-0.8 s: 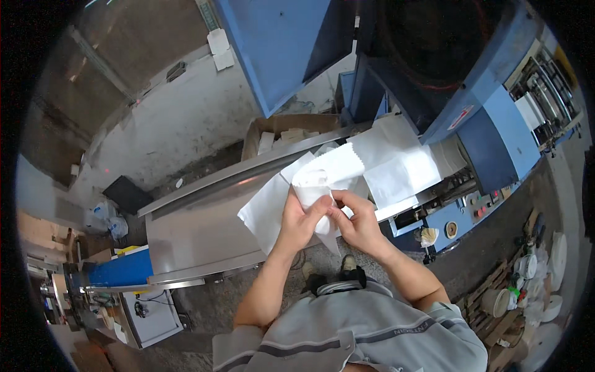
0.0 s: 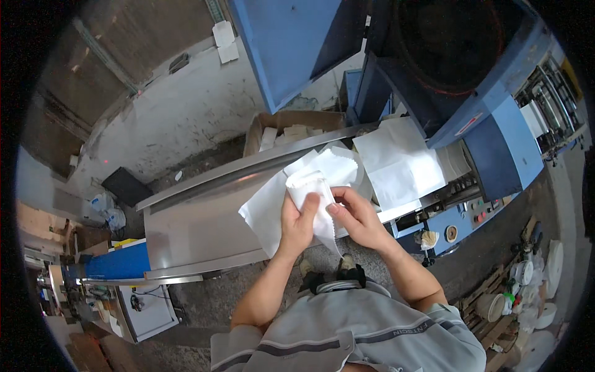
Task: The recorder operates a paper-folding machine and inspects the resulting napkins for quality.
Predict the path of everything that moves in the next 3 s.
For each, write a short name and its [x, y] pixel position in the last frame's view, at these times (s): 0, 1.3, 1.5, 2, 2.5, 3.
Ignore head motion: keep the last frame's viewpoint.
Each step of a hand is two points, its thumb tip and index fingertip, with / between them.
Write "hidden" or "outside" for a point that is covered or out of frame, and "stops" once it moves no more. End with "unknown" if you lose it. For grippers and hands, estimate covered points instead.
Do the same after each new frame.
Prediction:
white paper napkin bunch: [316, 197] [324, 209] [327, 209] [324, 204] [325, 202] [319, 198]
left hand: [314, 194]/[312, 179] [303, 193]/[312, 185] [314, 195]/[311, 186] [328, 190]/[312, 185] [323, 190]/[325, 176] [315, 186]/[315, 179]
right hand: [333, 210]/[329, 196] [364, 177]/[348, 187] [347, 183]/[342, 190] [339, 191]/[337, 185] [326, 205]/[331, 177] [322, 210]/[327, 189]

